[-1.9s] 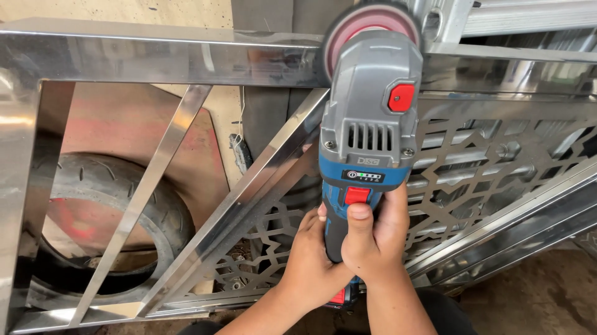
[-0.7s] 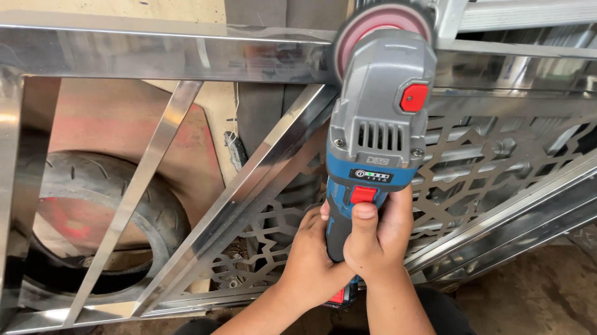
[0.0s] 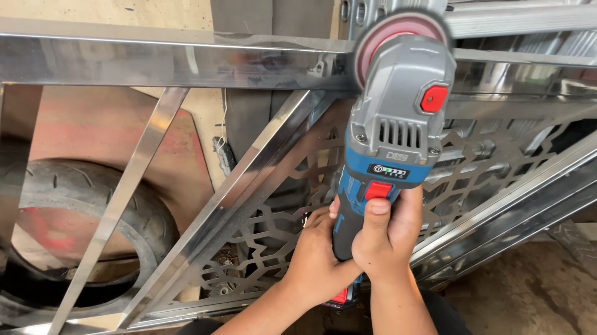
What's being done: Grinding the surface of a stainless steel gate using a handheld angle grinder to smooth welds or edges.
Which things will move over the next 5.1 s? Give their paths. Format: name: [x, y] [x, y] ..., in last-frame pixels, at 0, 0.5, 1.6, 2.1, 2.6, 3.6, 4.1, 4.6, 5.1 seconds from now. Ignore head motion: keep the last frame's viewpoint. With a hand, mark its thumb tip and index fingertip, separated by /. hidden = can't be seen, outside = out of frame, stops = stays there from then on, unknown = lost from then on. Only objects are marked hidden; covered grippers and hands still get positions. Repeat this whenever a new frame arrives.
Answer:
blue and gray angle grinder: [395, 141] [378, 140] [384, 137] [357, 140] [401, 138] [380, 143] [415, 140] [411, 141] [377, 144]
left hand: [368, 253]/[357, 229] [361, 250]/[348, 227] [363, 244]/[352, 213] [352, 242]/[341, 219] [373, 243]/[364, 215] [365, 242]/[356, 216] [387, 242]/[378, 219] [384, 244]/[377, 216] [368, 241]/[361, 214]
right hand: [375, 202]/[369, 175] [363, 203]/[357, 174] [362, 198]/[361, 165] [341, 202]/[341, 166] [380, 196]/[376, 169] [366, 200]/[361, 173] [402, 196]/[391, 172] [401, 198]/[390, 173] [372, 202]/[367, 171]

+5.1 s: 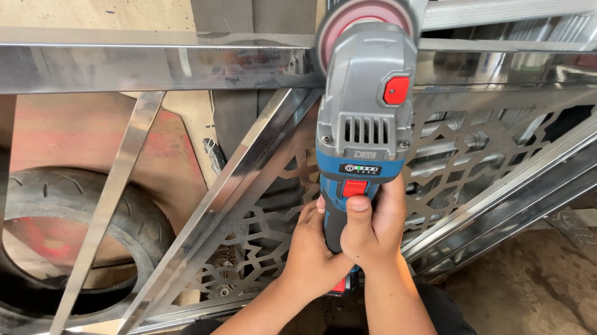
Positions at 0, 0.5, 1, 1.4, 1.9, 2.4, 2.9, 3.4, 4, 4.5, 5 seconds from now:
blue and gray angle grinder: [364, 140] [407, 135] [429, 133] [387, 136] [407, 134] [430, 133] [375, 137] [397, 135] [433, 137] [382, 144] [398, 142]
left hand: [360, 238]/[353, 211] [384, 241]/[374, 215] [393, 242]/[384, 216] [376, 238]/[368, 210] [382, 240]/[374, 214] [394, 244]/[384, 218] [371, 240]/[359, 223] [382, 240]/[368, 224] [399, 249]/[390, 221] [376, 242]/[365, 213] [382, 243]/[373, 207]
right hand: [357, 200]/[353, 168] [395, 193]/[385, 165] [415, 191]/[399, 163] [381, 197]/[374, 164] [397, 193]/[386, 166] [423, 191]/[404, 159] [378, 200]/[367, 165] [397, 194]/[388, 165] [436, 193]/[414, 163] [390, 206]/[375, 167] [403, 202]/[390, 164]

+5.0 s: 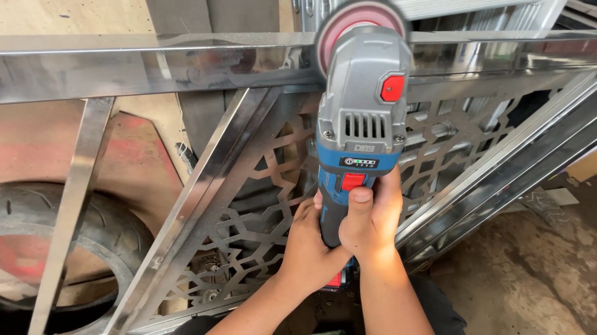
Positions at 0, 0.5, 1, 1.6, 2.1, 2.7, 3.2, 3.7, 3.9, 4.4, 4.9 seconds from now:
blue and gray angle grinder: [362, 135] [387, 130] [332, 139] [373, 129] [382, 127] [356, 130] [393, 125] [354, 130] [341, 132] [383, 127] [391, 130]
left hand: [355, 235]/[346, 201] [369, 237]/[360, 214] [344, 232]/[334, 214] [356, 234]/[344, 208] [361, 237]/[350, 211] [348, 235]/[336, 208] [366, 237]/[357, 216] [352, 235]/[343, 211] [344, 236]/[332, 216] [365, 238]/[353, 219] [369, 241]/[361, 217]
right hand: [361, 194]/[353, 158] [387, 185]/[372, 152] [341, 197]/[337, 149] [371, 187]/[355, 154] [382, 184]/[364, 153] [355, 189]/[342, 153] [391, 182]/[372, 148] [355, 192]/[342, 156] [343, 194]/[332, 155] [381, 185]/[366, 151] [392, 185]/[376, 151]

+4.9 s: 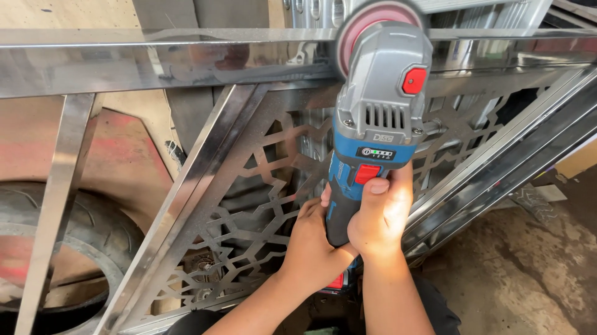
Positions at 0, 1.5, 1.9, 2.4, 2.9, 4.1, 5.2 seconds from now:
blue and gray angle grinder: [380, 127] [371, 133] [333, 138] [350, 133] [370, 132] [369, 135] [312, 148]
left hand: [359, 239]/[351, 215] [359, 242]/[350, 218] [340, 240]/[329, 219] [346, 239]/[336, 214] [358, 242]/[348, 214] [361, 244]/[348, 221] [326, 245]/[316, 234]
right hand: [378, 182]/[364, 148] [372, 191]/[359, 152] [329, 203]/[325, 163] [342, 196]/[340, 153] [368, 191]/[418, 126] [370, 193]/[412, 129] [313, 211]/[355, 139]

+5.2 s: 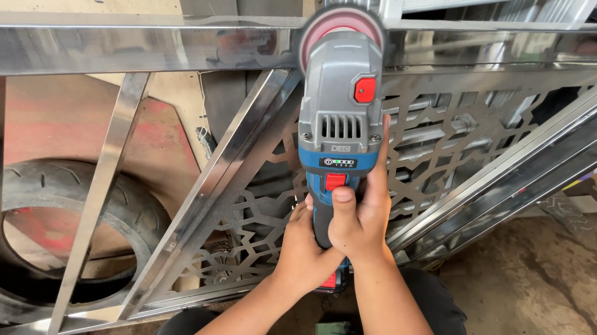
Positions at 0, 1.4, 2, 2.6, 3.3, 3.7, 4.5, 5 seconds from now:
blue and gray angle grinder: [340, 135] [338, 138] [379, 136] [398, 135] [350, 136] [385, 132] [367, 135] [359, 136]
left hand: [348, 232]/[338, 221] [347, 233]/[339, 219] [373, 236]/[364, 219] [378, 237]/[368, 214] [352, 234]/[341, 224] [371, 236]/[361, 214] [366, 235]/[355, 226] [358, 234]/[349, 205]
right hand: [342, 191]/[385, 127] [339, 194]/[382, 128] [382, 190]/[428, 127] [396, 185]/[395, 136] [347, 194]/[353, 140] [380, 188]/[379, 143] [369, 190]/[375, 131] [359, 191]/[358, 138]

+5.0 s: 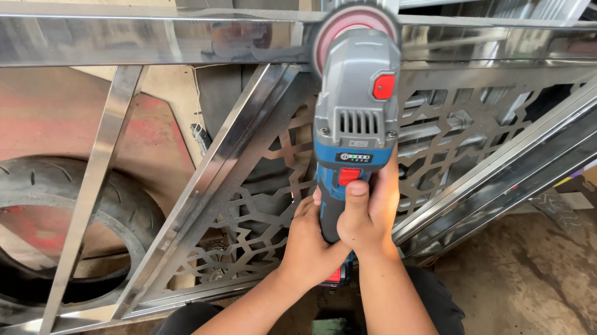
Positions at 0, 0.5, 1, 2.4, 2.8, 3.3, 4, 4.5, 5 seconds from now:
blue and gray angle grinder: [355, 130] [402, 126] [367, 128] [377, 127] [338, 133] [395, 123] [350, 128] [375, 123] [384, 123]
left hand: [355, 229]/[345, 200] [379, 233]/[370, 207] [361, 230]/[355, 208] [367, 233]/[358, 219] [348, 230]/[341, 217] [372, 231]/[360, 205] [354, 225]/[346, 217] [366, 227]/[358, 204] [370, 230]/[364, 207]
right hand: [357, 185]/[355, 132] [399, 175]/[397, 131] [368, 184]/[373, 126] [375, 183]/[383, 125] [344, 187]/[374, 118] [389, 175]/[391, 129] [352, 181]/[359, 122] [375, 177]/[381, 120] [385, 176]/[388, 121]

